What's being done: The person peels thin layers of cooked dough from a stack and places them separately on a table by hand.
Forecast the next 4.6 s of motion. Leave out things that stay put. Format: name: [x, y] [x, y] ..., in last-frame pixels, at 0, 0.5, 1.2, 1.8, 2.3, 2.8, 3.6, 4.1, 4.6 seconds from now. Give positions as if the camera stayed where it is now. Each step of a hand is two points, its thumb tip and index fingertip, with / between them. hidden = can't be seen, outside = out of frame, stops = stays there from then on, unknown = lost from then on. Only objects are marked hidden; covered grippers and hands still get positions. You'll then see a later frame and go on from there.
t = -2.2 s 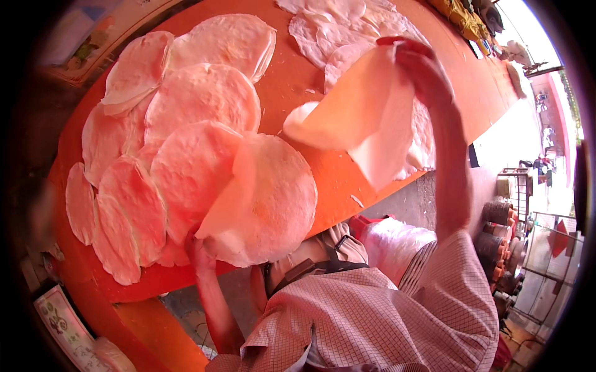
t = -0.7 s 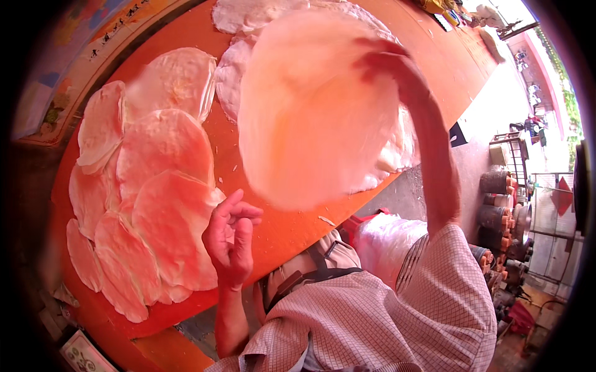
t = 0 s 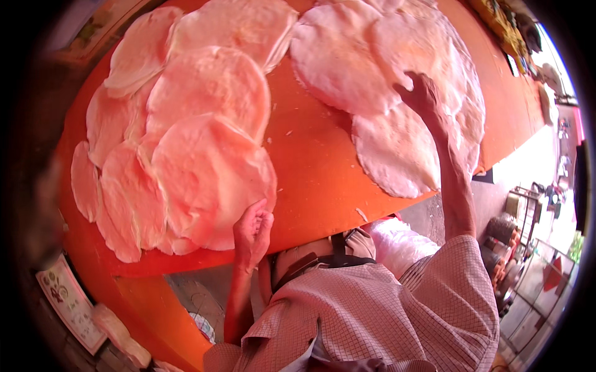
thin round dough sheet: hidden hidden hidden [269, 150] [251, 153] [254, 142] [331, 25] [341, 35] [341, 35]
thin round dough sheet: hidden hidden hidden hidden hidden hidden [258, 161] [259, 155] [299, 6]
left hand: [269, 214]/[266, 203] [258, 229]/[256, 218] [238, 224]/[239, 214] [208, 211]/[217, 188] [206, 213]/[231, 196] [230, 206]/[233, 199] [210, 225]/[217, 205] [223, 217]/[220, 208] [207, 231]/[213, 217]
right hand: [396, 85]/[405, 75] [276, 29]/[282, 42] outside [310, 95]/[308, 76] [257, 222]/[244, 202] [254, 207]/[255, 204] [312, 34]/[318, 24] [243, 206]/[243, 204] outside

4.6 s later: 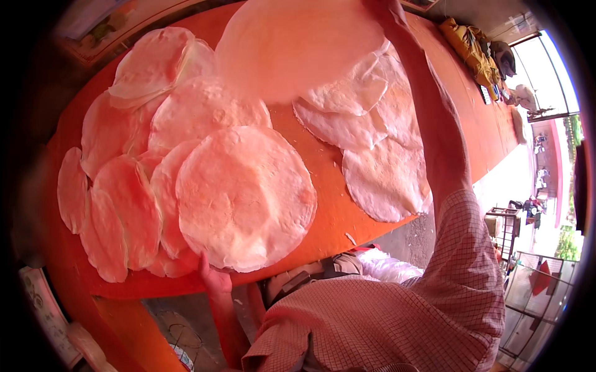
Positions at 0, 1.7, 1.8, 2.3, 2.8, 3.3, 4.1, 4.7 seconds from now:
thin round dough sheet: [298, 46] [300, 30] stops
thin round dough sheet: [246, 197] [385, 37] [384, 37] [380, 36] [391, 34] [405, 32] hidden hidden
thin round dough sheet: hidden [237, 209] [236, 209] [232, 217] [228, 222] [256, 180] [377, 84] [368, 102]
left hand: [202, 254]/[206, 241] [205, 241]/[191, 224] [205, 239]/[191, 223] [206, 251]/[195, 237] [202, 248]/[187, 237] [261, 195]/[249, 181] [319, 214]/[311, 196] [270, 251]/[264, 238]
right hand: [361, 14]/[360, 13] [404, 58]/[408, 63] [403, 58]/[411, 60] [401, 51]/[405, 38] [431, 6]/[432, 8] [343, 78]/[337, 73] [414, 87]/[409, 84] [413, 143]/[415, 142]

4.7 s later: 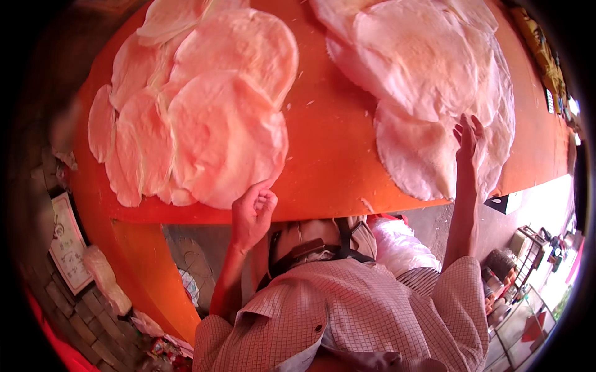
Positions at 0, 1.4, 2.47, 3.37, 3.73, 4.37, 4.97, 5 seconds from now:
thin round dough sheet: hidden [258, 133] [256, 136] [403, 138] stops
thin round dough sheet: hidden hidden [235, 183] [244, 134] [483, 100] [497, 129] [480, 126] [480, 126]
left hand: [272, 196]/[270, 180] [210, 187]/[222, 173] [214, 183]/[216, 170] [213, 162]/[233, 154] [224, 164]/[237, 158] [224, 173]/[231, 166] [224, 189]/[232, 182] [223, 191]/[230, 184]
right hand: [463, 114]/[466, 115] [319, 140]/[336, 123] [312, 132]/[306, 136] [293, 141]/[292, 133] [511, 153]/[507, 148] [491, 148]/[507, 153] [322, 68]/[332, 59] [304, 64]/[315, 58]

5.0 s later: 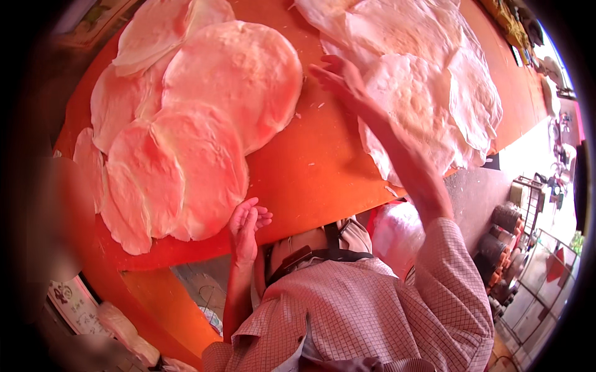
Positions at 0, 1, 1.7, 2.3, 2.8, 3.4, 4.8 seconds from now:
stack of round dough sheets: [233, 81] [206, 94] [237, 174] [231, 177] [232, 175] [241, 161] [257, 159]
thin round dough sheet: hidden hidden hidden hidden hidden [206, 220] outside
left hand: [252, 209]/[257, 200] [261, 198]/[271, 192] [203, 212]/[218, 205] [210, 209]/[227, 206] [216, 205]/[222, 203] [219, 208]/[227, 206] [217, 211]/[224, 197]
right hand: [315, 66]/[321, 60] outside [261, 202]/[261, 171] [244, 217]/[243, 201] [231, 213]/[230, 193] [273, 145]/[270, 150] [382, 40]/[378, 37]

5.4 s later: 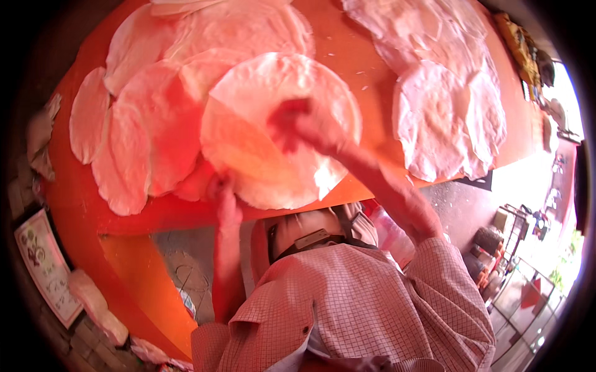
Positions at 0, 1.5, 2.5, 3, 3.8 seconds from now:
stack of round dough sheets: [281, 130] [283, 124] [281, 133] [285, 128] [263, 139]
thin round dough sheet: hidden [281, 123] [422, 134] stops
thin round dough sheet: hidden hidden hidden [285, 128] [403, 90]
left hand: [228, 173]/[228, 166] [235, 163]/[235, 156] [211, 173]/[218, 170] [232, 162]/[234, 159] [195, 173]/[201, 165]
right hand: [285, 124]/[280, 130] [255, 173]/[251, 156] [457, 164]/[469, 165] [260, 166]/[261, 160] [437, 127]/[445, 119]

